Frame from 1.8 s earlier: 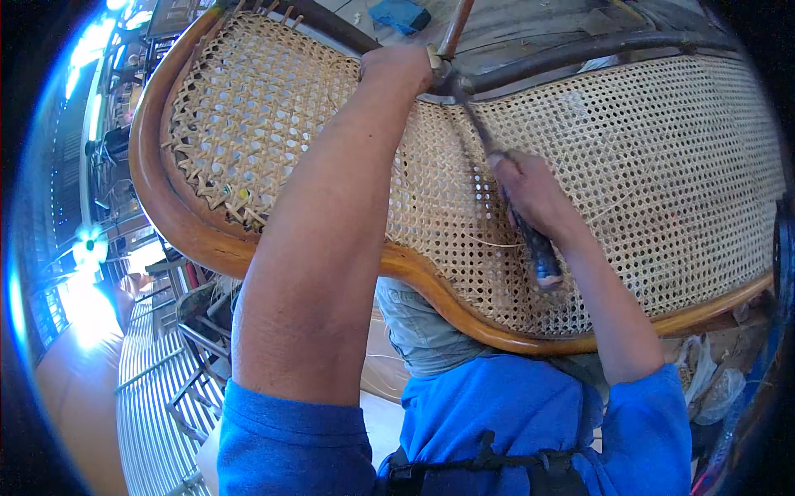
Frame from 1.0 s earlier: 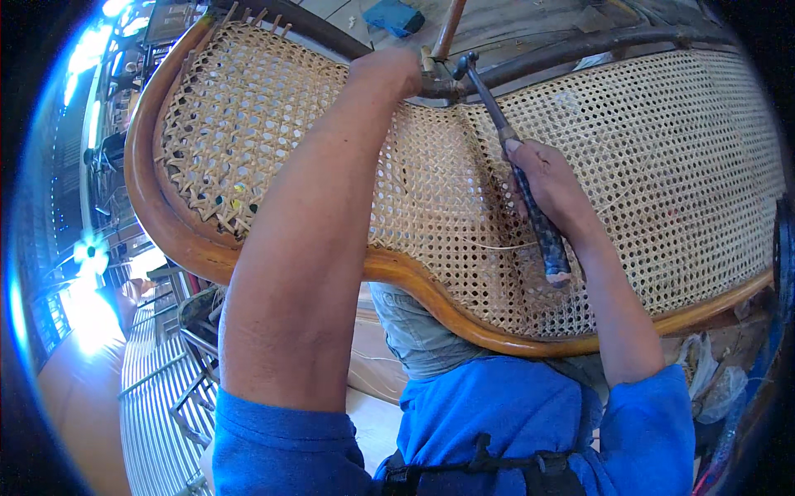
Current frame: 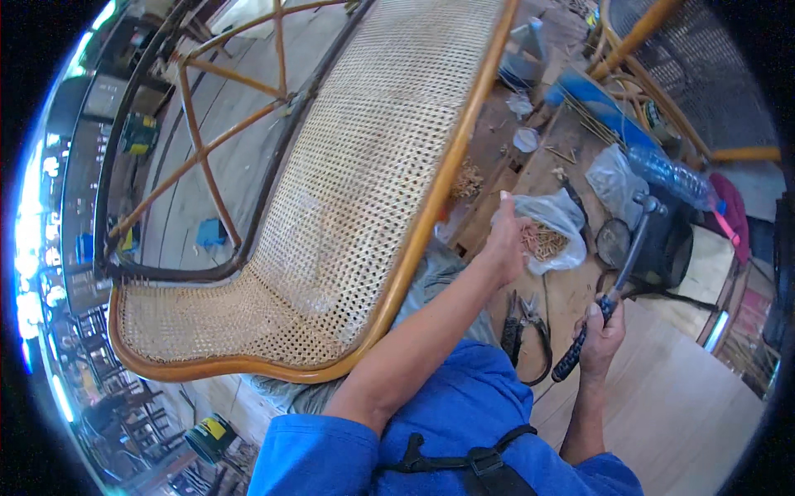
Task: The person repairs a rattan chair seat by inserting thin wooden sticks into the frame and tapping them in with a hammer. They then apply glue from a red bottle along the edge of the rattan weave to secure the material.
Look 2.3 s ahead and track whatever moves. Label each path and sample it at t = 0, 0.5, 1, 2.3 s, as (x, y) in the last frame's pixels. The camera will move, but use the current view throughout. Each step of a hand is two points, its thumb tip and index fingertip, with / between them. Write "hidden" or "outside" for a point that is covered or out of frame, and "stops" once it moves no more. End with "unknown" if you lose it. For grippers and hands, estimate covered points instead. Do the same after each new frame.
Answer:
rattan chair with woven cane panels: (348, 155) (348, 155) (348, 155) (314, 197)
hammer with dark wrapped handle: (615, 291) (541, 305) (552, 315) hidden
left hand: (506, 192)/(539, 222) (492, 187)/(525, 216) (531, 236)/(526, 228) (136, 351)/(126, 341)
right hand: (593, 305)/(597, 301) (531, 333)/(540, 321) (543, 345)/(551, 334) (488, 107)/(488, 112)

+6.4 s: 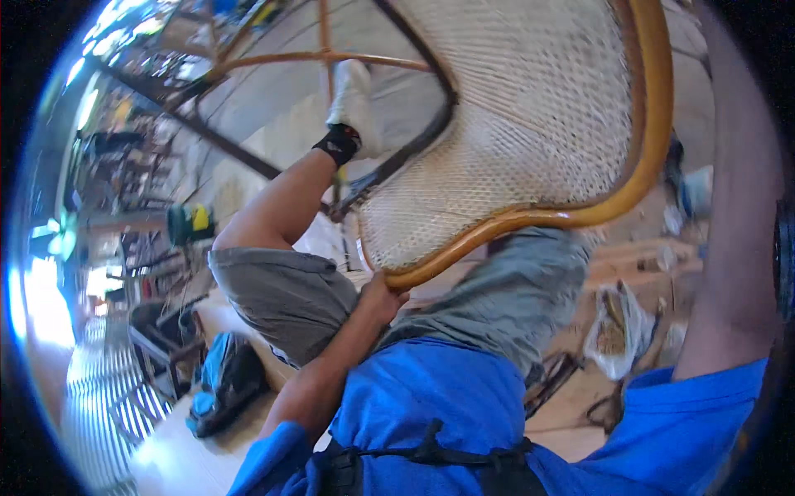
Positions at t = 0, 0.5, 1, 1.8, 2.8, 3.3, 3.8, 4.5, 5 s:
rattan chair with woven cane panels: (484, 99) (480, 136) (509, 102) (503, 122) (525, 108) stops
hammer with dark wrapped handle: hidden hidden (588, 417) (597, 260) (535, 138) (533, 138) (520, 133) (528, 148) (622, 271)
long thin cane strand: hidden hidden (563, 201) (563, 201) (563, 201) (563, 201) (563, 201) (385, 178) (277, 177)
left hand: (383, 266)/(397, 267) (388, 273)/(395, 281) (460, 167)/(457, 163) (467, 155)/(472, 145) (487, 140)/(493, 131) (487, 145)/(492, 143) (484, 148)/(486, 143) (475, 145)/(474, 142) (287, 188)/(300, 191)

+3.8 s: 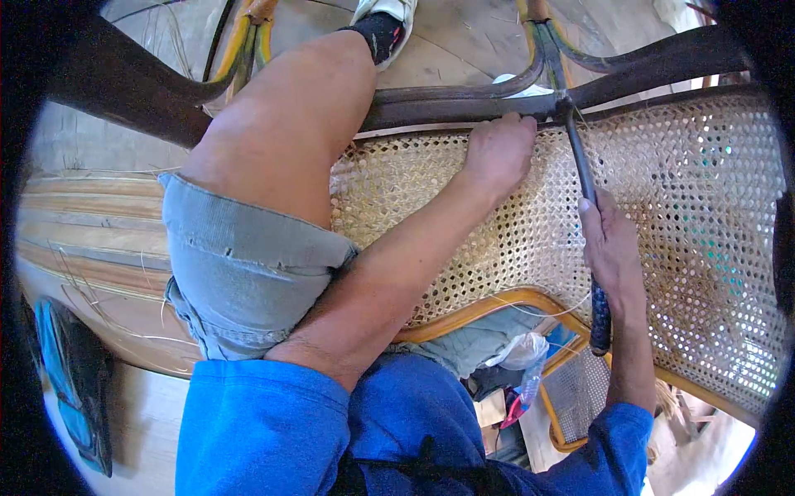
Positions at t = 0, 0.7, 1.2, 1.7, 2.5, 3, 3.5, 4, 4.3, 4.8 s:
hammer with dark wrapped handle: (593, 223) (576, 222) (564, 354) (424, 361) hidden hidden hidden hidden hidden hidden
red glue bottle: hidden hidden hidden hidden (475, 193) (549, 217) (580, 361) (659, 298) (645, 116) (677, 230)
long thin cane strand: (565, 311) (544, 321) (370, 379) hidden hidden hidden hidden (272, 102) stops
left hand: (519, 144)/(520, 136) (515, 135)/(512, 125) (181, 155)/(209, 128) (82, 232)/(52, 166) (218, 191)/(182, 120) (283, 207)/(270, 151) (369, 80)/(380, 37) (462, 159)/(449, 149) (504, 118)/(483, 82) (527, 263)/(515, 208)
right hand: (585, 203)/(587, 193) (567, 204)/(574, 206) (561, 354)/(552, 347) (425, 360)/(426, 356) (491, 191)/(484, 193) (551, 209)/(542, 211) (592, 373)/(590, 356) (659, 320)/(675, 283) (630, 121)/(636, 109) (688, 249)/(700, 215)

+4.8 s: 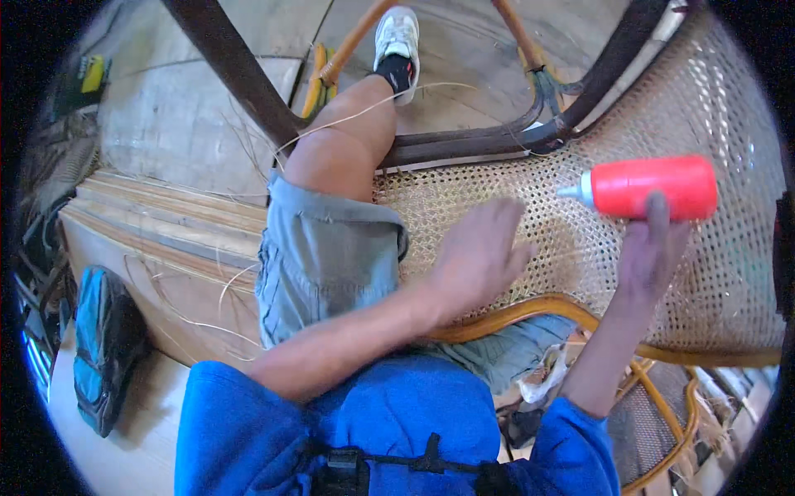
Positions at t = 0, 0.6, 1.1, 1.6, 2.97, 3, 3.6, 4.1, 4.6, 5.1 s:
rattan chair with woven cane panels: (596, 161) (669, 198) (669, 181) (637, 171) (547, 206) stops
red glue bottle: (646, 188) (654, 359) (674, 311) (621, 266) (577, 173) (577, 173) (573, 161) (557, 121) (537, 122) (524, 119)
long thin cane strand: (329, 125) (329, 125) (329, 125) (329, 125) (329, 125) (336, 116) (488, 226) (501, 239) (498, 237) (494, 237)
left hand: (527, 252)/(511, 209) (455, 292)/(489, 267) (461, 293)/(493, 268) (416, 304)/(441, 275) (426, 136)/(426, 118) (421, 127)/(420, 110) (472, 267)/(483, 245) (496, 283)/(520, 257) (501, 282)/(520, 259) (502, 279)/(519, 257)
right hand: (657, 196)/(667, 171) (651, 384)/(674, 355) (688, 345)/(696, 290) (638, 282)/(635, 247) (585, 171)/(600, 153) (583, 172)/(598, 154) (576, 155)/(596, 145) (544, 121)/(573, 106) (519, 125)/(550, 104) (504, 134)/(526, 107)

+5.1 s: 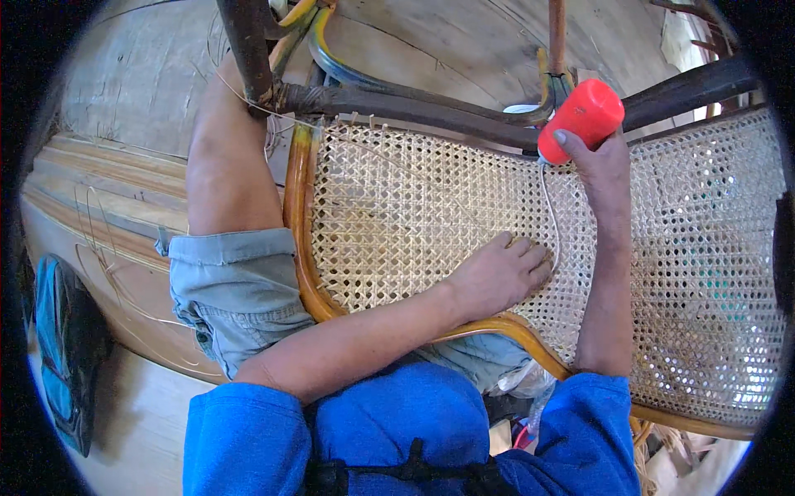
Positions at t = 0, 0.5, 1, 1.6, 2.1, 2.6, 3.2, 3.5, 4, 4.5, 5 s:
red glue bottle: (580, 123) (599, 141) (595, 136) (595, 133) (583, 129) (579, 121) (574, 121) (575, 120) (581, 125) (574, 122) (587, 134)
right hand: (560, 133)/(582, 109) (595, 140)/(601, 130) (581, 138)/(588, 128) (580, 142)/(591, 127) (565, 138)/(576, 126) (561, 130)/(574, 111) (559, 127)/(570, 113) (563, 123)/(571, 111) (576, 122)/(580, 117) (559, 126)/(568, 115) (573, 137)/(580, 128)

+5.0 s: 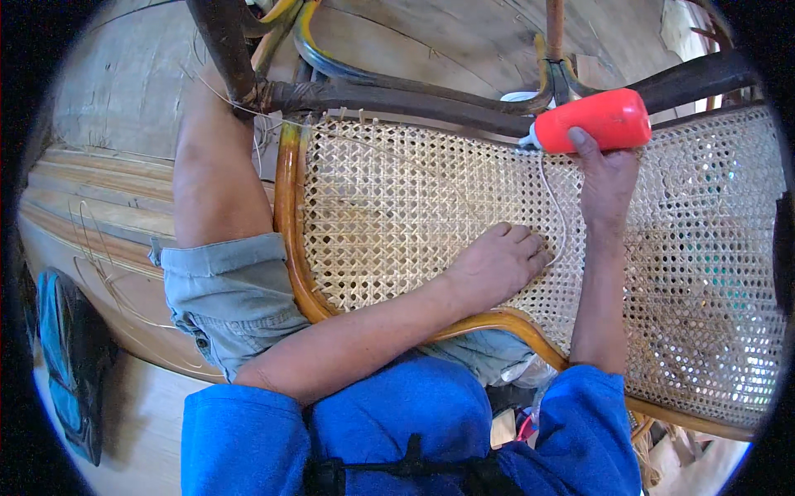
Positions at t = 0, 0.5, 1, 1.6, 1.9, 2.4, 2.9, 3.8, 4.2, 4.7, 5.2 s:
red glue bottle: (589, 123) (578, 119) (579, 121) (566, 114) (575, 112) (559, 111) (560, 112) (558, 98) (545, 100) (546, 100) (537, 97)
right hand: (574, 126)/(581, 117) (563, 124)/(571, 114) (566, 123)/(575, 112) (550, 120)/(561, 107) (560, 118)/(573, 100) (547, 114)/(557, 105) (555, 113)/(563, 98) (540, 106)/(551, 93) (532, 104)/(543, 94) (526, 110)/(544, 92) (521, 106)/(540, 85)

